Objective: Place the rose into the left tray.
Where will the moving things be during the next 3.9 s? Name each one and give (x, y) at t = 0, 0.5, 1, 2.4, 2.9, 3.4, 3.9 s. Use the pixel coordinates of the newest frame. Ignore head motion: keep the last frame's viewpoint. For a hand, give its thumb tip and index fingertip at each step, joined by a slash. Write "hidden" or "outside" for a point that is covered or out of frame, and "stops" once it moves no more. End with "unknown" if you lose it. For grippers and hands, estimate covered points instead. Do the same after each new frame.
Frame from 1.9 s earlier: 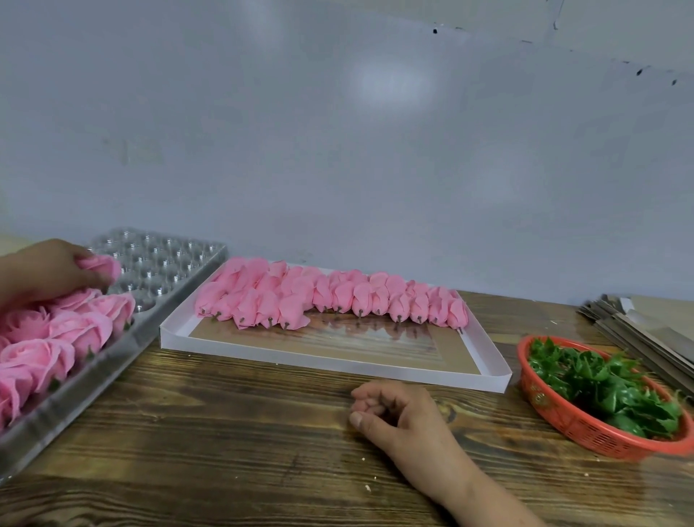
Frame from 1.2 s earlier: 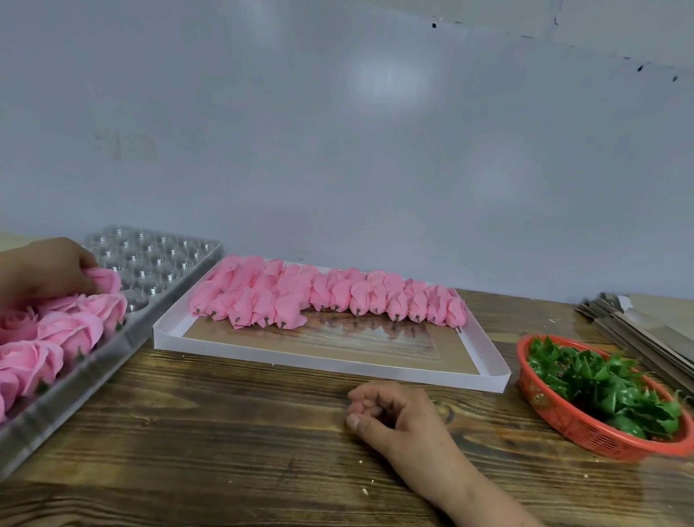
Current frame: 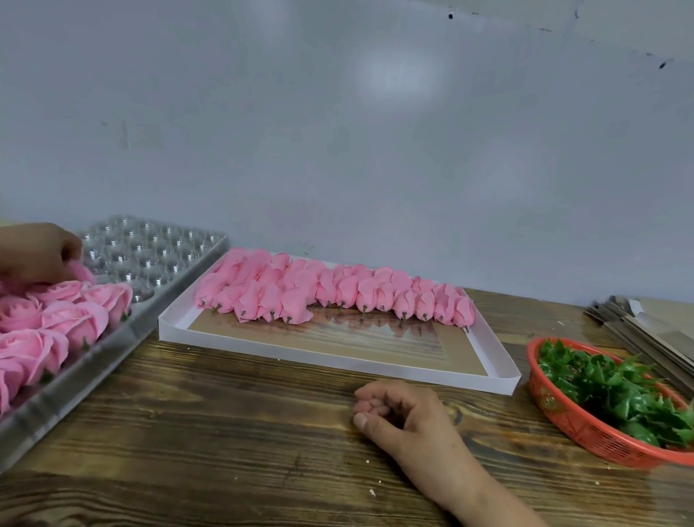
pink rose with green sepal: (79, 272) (77, 259) (107, 274) stops
left hand: (67, 301)/(57, 276) (80, 279)/(55, 263) (99, 280)/(104, 282) (110, 272)/(105, 275) (108, 277)/(106, 280) (150, 258)/(120, 265) (312, 310)/(300, 299)

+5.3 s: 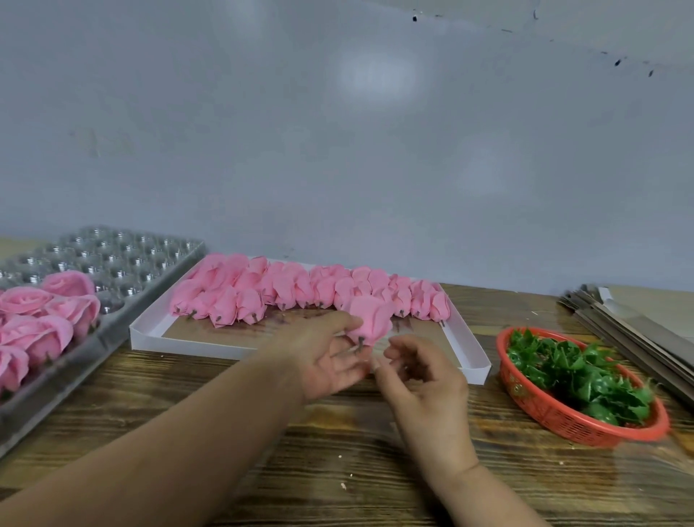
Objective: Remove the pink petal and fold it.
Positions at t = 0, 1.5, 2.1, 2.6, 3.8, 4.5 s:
pink petal rose head: (369, 319) (360, 336) (353, 333) (355, 337) stops
left hand: (366, 331)/(366, 331) (406, 343)/(416, 345) (392, 326)/(410, 342) (394, 324)/(409, 336) (396, 333)/(418, 352) (380, 312)/(399, 354)
right hand: (370, 358)/(381, 347) (378, 354)/(364, 348) (363, 366)/(359, 380) (354, 381)/(356, 386) (353, 381)/(352, 382) (343, 385)/(352, 380)

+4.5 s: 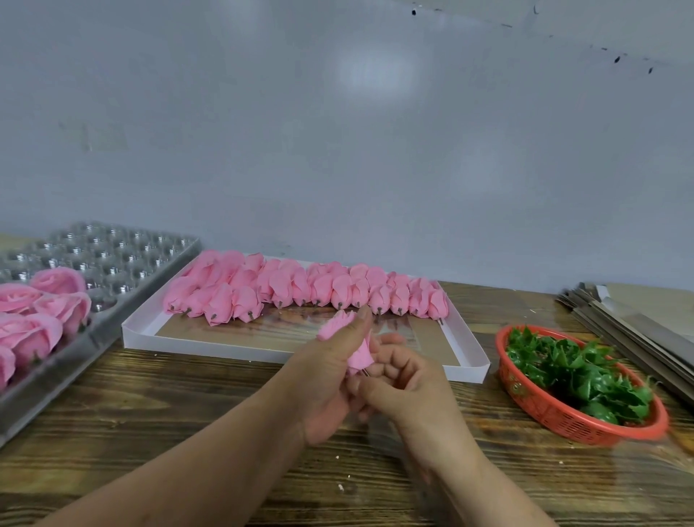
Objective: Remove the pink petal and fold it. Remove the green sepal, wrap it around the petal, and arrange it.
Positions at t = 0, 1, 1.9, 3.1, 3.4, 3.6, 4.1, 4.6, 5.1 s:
pink petal rose head: (349, 338) (352, 339) (350, 351) (348, 353) (344, 339) (353, 345) (349, 343) (349, 343) (339, 342)
green plastic sepal: hidden hidden hidden (521, 329) (388, 375) (368, 395) (366, 380) (363, 381) (361, 367)
left hand: (378, 310)/(398, 353) (395, 338)/(417, 346) (379, 326)/(375, 359) (373, 324)/(374, 355) (359, 309)/(372, 343) (384, 309)/(387, 355) (378, 317)/(385, 351) (379, 325)/(373, 347) (358, 315)/(382, 343)
right hand: (340, 384)/(349, 380) (346, 372)/(356, 376) (540, 379)/(534, 387) (513, 323)/(503, 326) (387, 384)/(378, 381) (364, 393)/(363, 402) (364, 380)/(358, 375) (362, 379)/(348, 371) (352, 387)/(341, 365)

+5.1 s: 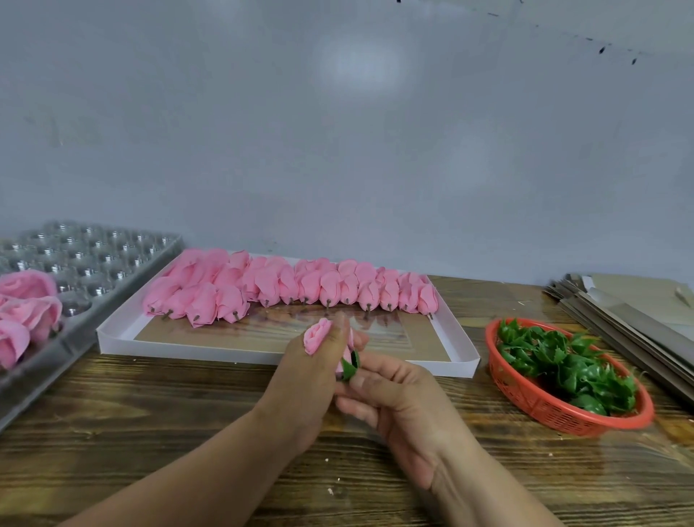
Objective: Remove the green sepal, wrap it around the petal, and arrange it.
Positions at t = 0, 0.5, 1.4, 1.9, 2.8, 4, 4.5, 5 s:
pink petal rose head: (326, 342) (336, 343) (347, 340) (352, 347) (328, 339) (336, 335) (342, 335) (333, 333)
green plastic sepal: (349, 367) (354, 361) (353, 360) (370, 360) (354, 366) (361, 363) (367, 366) (355, 363)
left hand: (346, 313)/(371, 342) (343, 315)/(381, 336) (342, 314)/(395, 334) (346, 300)/(413, 352) (368, 319)/(389, 338) (378, 327)/(398, 349) (385, 330)/(409, 350) (367, 318)/(384, 339)
right hand: (341, 388)/(329, 366) (343, 377)/(338, 346) (355, 364)/(357, 333) (360, 357)/(358, 347) (339, 381)/(345, 346) (334, 383)/(335, 385) (334, 382)/(335, 372) (336, 385)/(341, 367)

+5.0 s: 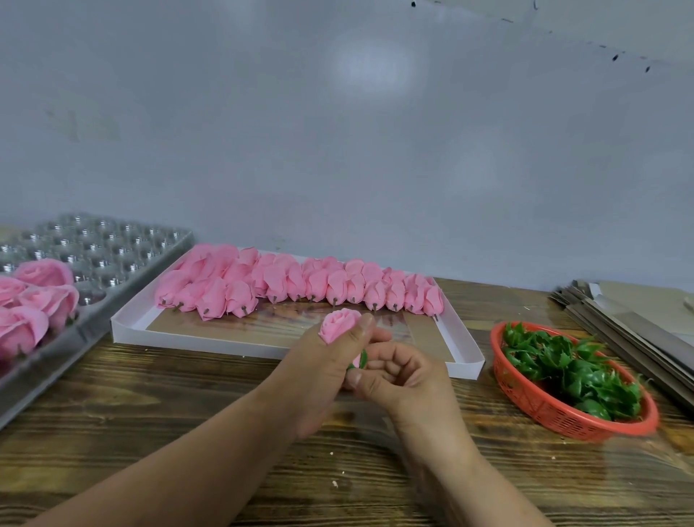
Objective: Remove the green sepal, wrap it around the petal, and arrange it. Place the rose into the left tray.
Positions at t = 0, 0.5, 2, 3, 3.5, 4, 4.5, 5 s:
pink petal rose head: (342, 329) (335, 338) (356, 334) (305, 344) (70, 265) hidden hidden hidden
green plastic sepal: (362, 359) (358, 359) (381, 351) (323, 372) (95, 290) hidden hidden hidden
left hand: (375, 314)/(392, 336) (360, 314)/(374, 345) (386, 333)/(386, 348) (318, 354)/(333, 357) (90, 279)/(97, 267) unknown
right hand: (343, 380)/(348, 362) (342, 378)/(350, 354) (362, 359)/(376, 352) (349, 375)/(339, 352) (331, 395)/(328, 375) unknown

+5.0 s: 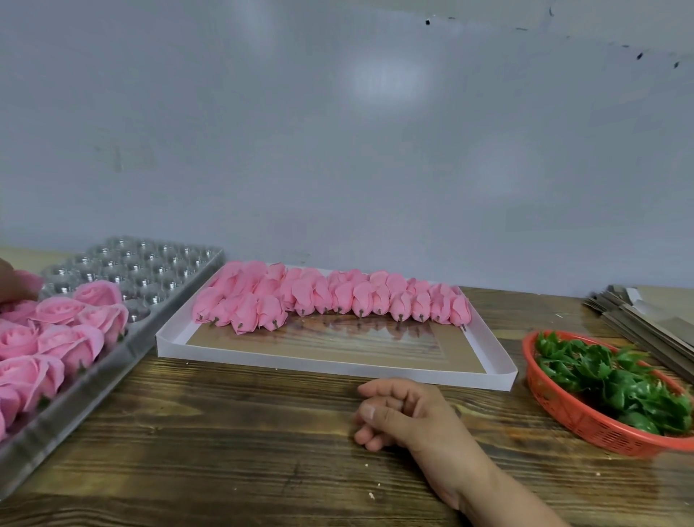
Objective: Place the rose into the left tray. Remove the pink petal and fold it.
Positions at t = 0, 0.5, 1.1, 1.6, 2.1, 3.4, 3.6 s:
pink petal rose head: (271, 313) (271, 313) (271, 313) (271, 313) (271, 313) (323, 312) (356, 317)

